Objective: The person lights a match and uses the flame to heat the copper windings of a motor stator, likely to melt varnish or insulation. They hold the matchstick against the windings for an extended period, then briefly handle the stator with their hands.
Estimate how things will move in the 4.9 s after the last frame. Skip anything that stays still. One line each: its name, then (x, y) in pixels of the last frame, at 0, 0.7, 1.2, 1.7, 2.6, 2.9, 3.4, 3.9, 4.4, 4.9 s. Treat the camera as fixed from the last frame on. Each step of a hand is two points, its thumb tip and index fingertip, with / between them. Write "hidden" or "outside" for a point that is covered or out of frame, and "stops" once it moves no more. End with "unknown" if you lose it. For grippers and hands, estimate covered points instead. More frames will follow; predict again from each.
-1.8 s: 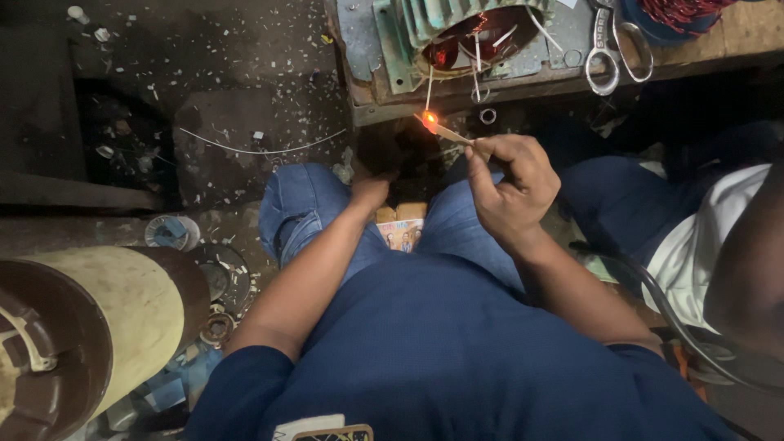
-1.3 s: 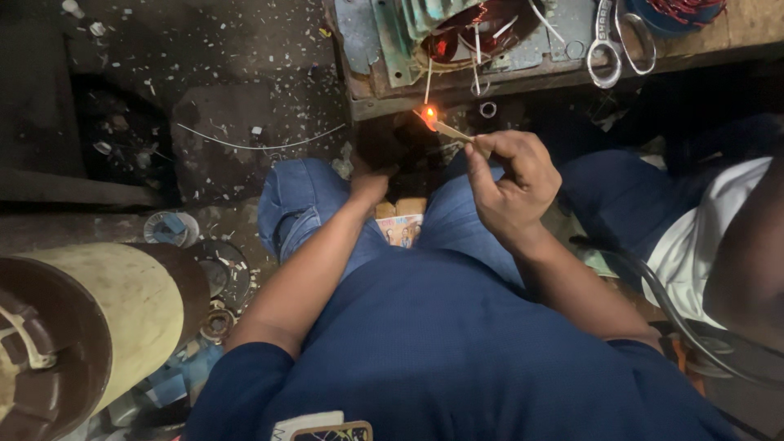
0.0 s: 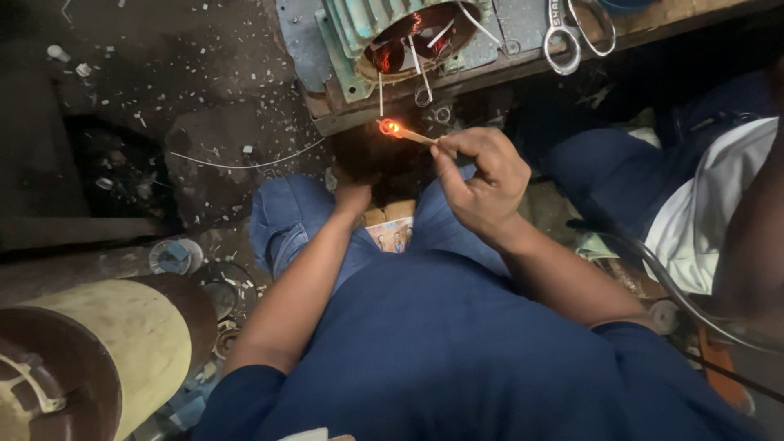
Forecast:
tan cardboard strip: (414, 136) (412, 137) (413, 143) (404, 173) (346, 200) (248, 190) (199, 157) (180, 177) (80, 181) (202, 141)
large silver scissors: (567, 25) (567, 25) (567, 25) (567, 25) (567, 25) outside (452, 161) (269, 172) (281, 169) (470, 224)
left hand: (378, 175)/(349, 154) (379, 174)/(349, 153) (380, 175)/(361, 161) (399, 201)/(405, 194) (341, 215)/(343, 212) (248, 206)/(248, 203) (197, 186)/(192, 177) (183, 196)/(177, 188) (92, 194)/(85, 185) (196, 160)/(191, 146)
right hand: (437, 147)/(447, 143) (435, 148)/(445, 142) (436, 152)/(445, 150) (431, 186)/(427, 186) (527, 109)/(534, 103) (558, 62)/(569, 30) (443, 218)/(457, 207) (292, 200)/(310, 175) (300, 196)/(323, 193) (496, 254)/(504, 239)

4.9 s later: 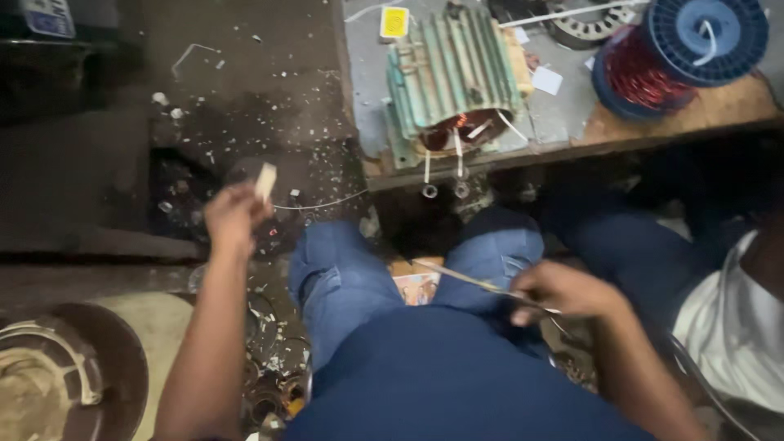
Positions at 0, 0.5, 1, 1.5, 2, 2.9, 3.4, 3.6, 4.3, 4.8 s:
tan cardboard strip: (265, 183) (322, 121) (421, 13) stops
large silver scissors: (492, 288) (601, 158) (583, 94) stops
left hand: (255, 198)/(254, 186) (351, 44)/(329, 17) (371, 213)/(362, 202) (404, 212)/(399, 204) (409, 221)/(404, 208) (449, 195)/(429, 175) (446, 235)/(409, 195) (440, 212)/(412, 195) (435, 175)/(437, 168) (413, 174)/(437, 168)
right hand: (516, 321)/(526, 308) (576, 200)/(600, 205) (539, 166)/(550, 154) (468, 173)/(486, 148) (469, 168)/(483, 157) (492, 176)/(498, 171) (491, 179)/(508, 164) (480, 176)/(500, 160) (486, 162)/(489, 152) (470, 162)/(473, 157)

